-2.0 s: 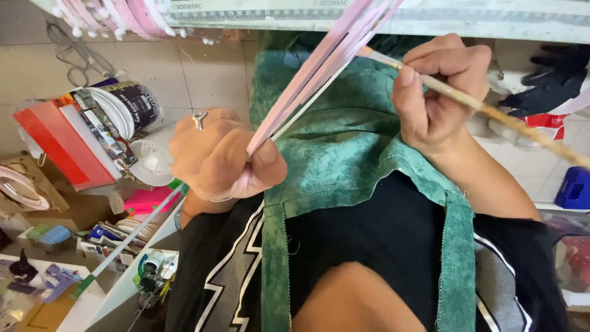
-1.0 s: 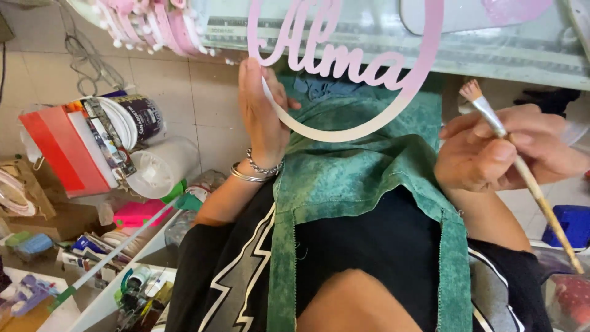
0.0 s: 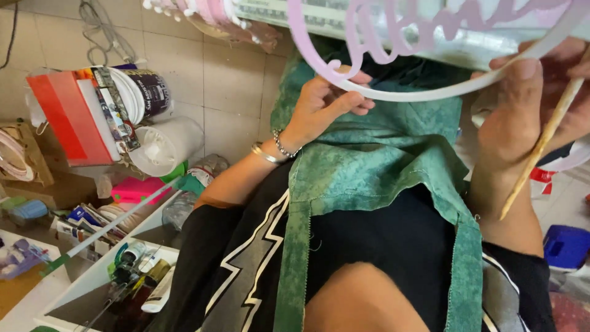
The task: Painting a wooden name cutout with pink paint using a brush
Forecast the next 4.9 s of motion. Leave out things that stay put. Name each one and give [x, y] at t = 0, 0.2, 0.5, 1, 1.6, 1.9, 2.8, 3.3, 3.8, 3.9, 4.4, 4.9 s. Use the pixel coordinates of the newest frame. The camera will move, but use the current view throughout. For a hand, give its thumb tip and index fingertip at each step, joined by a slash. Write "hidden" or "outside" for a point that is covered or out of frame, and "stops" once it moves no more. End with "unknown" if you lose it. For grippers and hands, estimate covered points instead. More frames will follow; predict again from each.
pink wooden ring name cutout: [433, 18] [399, 41] [387, 46] [351, 56] [335, 75] [333, 76] [368, 73] [366, 73] [388, 68] [382, 73] [385, 72] [353, 68]
wooden-handled paintbrush: [556, 118] [539, 126] [518, 129] [474, 143] [439, 118] [436, 128] [448, 121] [444, 159] [442, 165] [444, 164] [456, 155] outside
left hand: [360, 99]/[367, 78] [376, 100]/[390, 82] [375, 85]/[392, 73] [354, 74]/[369, 57] [349, 78]/[360, 63] [348, 78]/[363, 46] [353, 77]/[367, 54] [354, 82]/[367, 54] [355, 80]/[370, 54] [348, 85]/[371, 55] [361, 82]/[371, 52] [361, 68]/[369, 51]
right hand: [527, 60]/[551, 66] [521, 52]/[519, 46] [509, 57]/[510, 49] [459, 160]/[460, 112] [380, 97]/[377, 89] [374, 108]/[369, 98] [385, 105]/[384, 96] [389, 130]/[379, 116] [381, 132]/[376, 119] [383, 133]/[378, 122] [390, 131]/[389, 119] outside

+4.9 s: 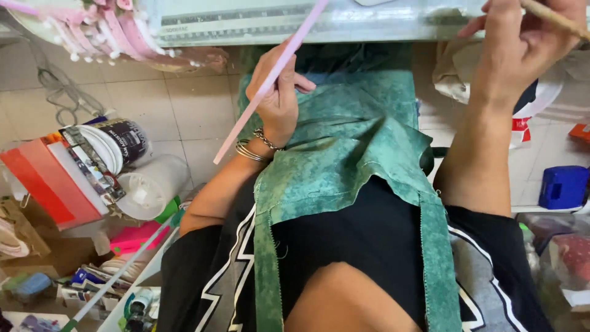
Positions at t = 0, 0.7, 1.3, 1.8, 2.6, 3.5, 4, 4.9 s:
pink wooden ring name cutout: [281, 63] [307, 46] [289, 60] [289, 63] [288, 62] [291, 53] [300, 51] [297, 53]
wooden-handled paintbrush: [558, 20] [462, 98] [380, 150] [387, 130] [389, 125] [406, 132] [410, 141] [421, 105]
left hand: [288, 61]/[291, 42] [291, 72]/[283, 49] [279, 75]/[285, 48] [282, 74]/[287, 46] [287, 69]/[289, 45] [282, 66]/[289, 43] stops
right hand: outside [411, 78]/[407, 87] [308, 114]/[309, 120] [315, 104]/[311, 96] [316, 110]/[309, 99] [346, 105]/[335, 97] [332, 110]/[326, 104] [355, 78]/[348, 68]

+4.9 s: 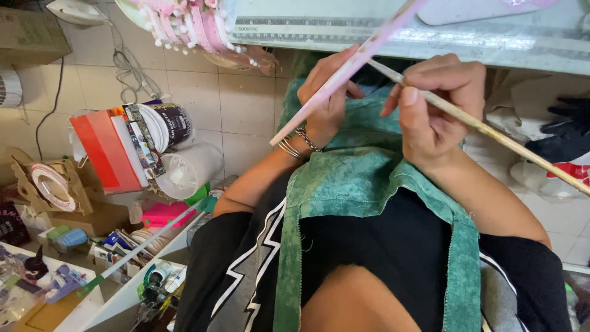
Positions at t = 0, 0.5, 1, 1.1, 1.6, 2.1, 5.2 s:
pink wooden ring name cutout: [355, 63] [362, 62] [367, 59] [370, 59] [390, 54] [365, 56] outside
wooden-handled paintbrush: [475, 123] [478, 123] [489, 118] [489, 123] [487, 146] [540, 134] hidden
left hand: [342, 71]/[352, 55] [340, 73]/[353, 56] [340, 76]/[353, 56] [330, 84]/[352, 57] [344, 81]/[353, 58] [343, 76]/[350, 57] [310, 122]/[329, 114]
right hand: [411, 89]/[406, 80] [408, 86]/[410, 77] [414, 85]/[409, 77] [422, 92]/[412, 88] [425, 121]/[412, 113] [504, 155]/[552, 63] unknown

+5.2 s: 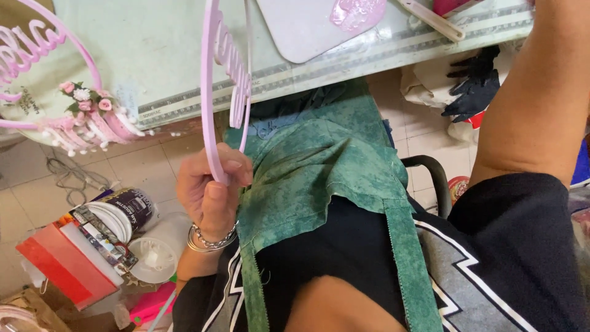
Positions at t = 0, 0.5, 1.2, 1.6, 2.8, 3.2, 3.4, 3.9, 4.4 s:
pink wooden ring name cutout: [228, 69] [227, 78] [229, 92] [231, 94] [244, 99] stops
wooden-handled paintbrush: hidden hidden hidden hidden [342, 110] [353, 152] [349, 137] [347, 102] [345, 112]
left hand: [215, 186]/[234, 170] [215, 185]/[235, 167] [215, 183]/[236, 171] [216, 185]/[237, 172] [226, 193]/[248, 180] [226, 194]/[249, 183] [227, 194]/[247, 182] [223, 196]/[245, 185] [222, 196]/[244, 184]

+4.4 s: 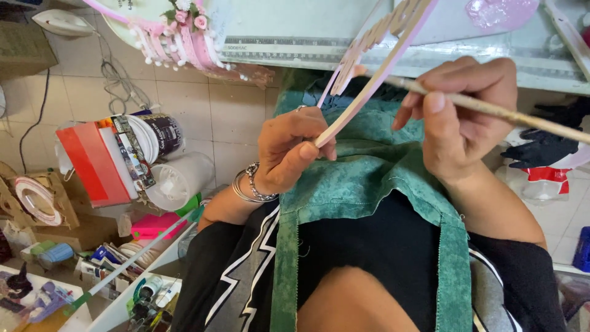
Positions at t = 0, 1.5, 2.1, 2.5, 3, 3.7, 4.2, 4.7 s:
pink wooden ring name cutout: [378, 51] [371, 41] [355, 37] [366, 35] [373, 37] stops
wooden-handled paintbrush: [479, 106] [498, 108] [461, 145] [478, 142] [463, 155] [470, 152] [473, 154] [447, 162]
left hand: [310, 148]/[329, 145] [289, 119]/[312, 122] [321, 90]/[337, 101] [329, 92]/[344, 103] [335, 93]/[349, 104] [336, 91]/[350, 103] [336, 88]/[350, 100] [332, 89]/[349, 99]
right hand: [433, 92]/[424, 83] [464, 89]/[452, 78] [421, 113]/[425, 103] [425, 98]/[424, 85] [406, 100]/[414, 111] [412, 95]/[418, 114] [417, 101]/[423, 103] [406, 101]/[417, 120]

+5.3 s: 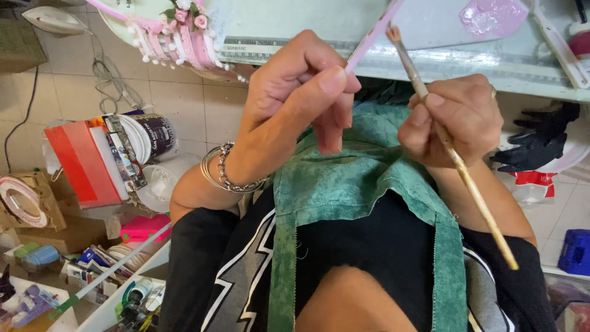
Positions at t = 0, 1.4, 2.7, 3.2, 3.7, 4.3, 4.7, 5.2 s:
pink wooden ring name cutout: [373, 35] [355, 39] [355, 34] [352, 32] [325, 17] [330, 43] [329, 41] [336, 54]
wooden-handled paintbrush: [452, 150] [409, 179] [523, 127] [466, 43] [464, 46] [502, 91] outside outside
left hand: [334, 78]/[349, 91] [319, 62]/[337, 77] [315, 50]/[330, 67] [290, 39]/[330, 39] [308, 109]/[286, 54] [292, 95]/[292, 80] [292, 94]/[303, 78] [299, 94]/[301, 79]
right hand: [419, 106]/[424, 99] [369, 136]/[371, 137] [517, 91]/[526, 74] outside/[475, 21] outside [517, 16]/outside [574, 48]/[567, 50] [543, 30]/[509, 52]

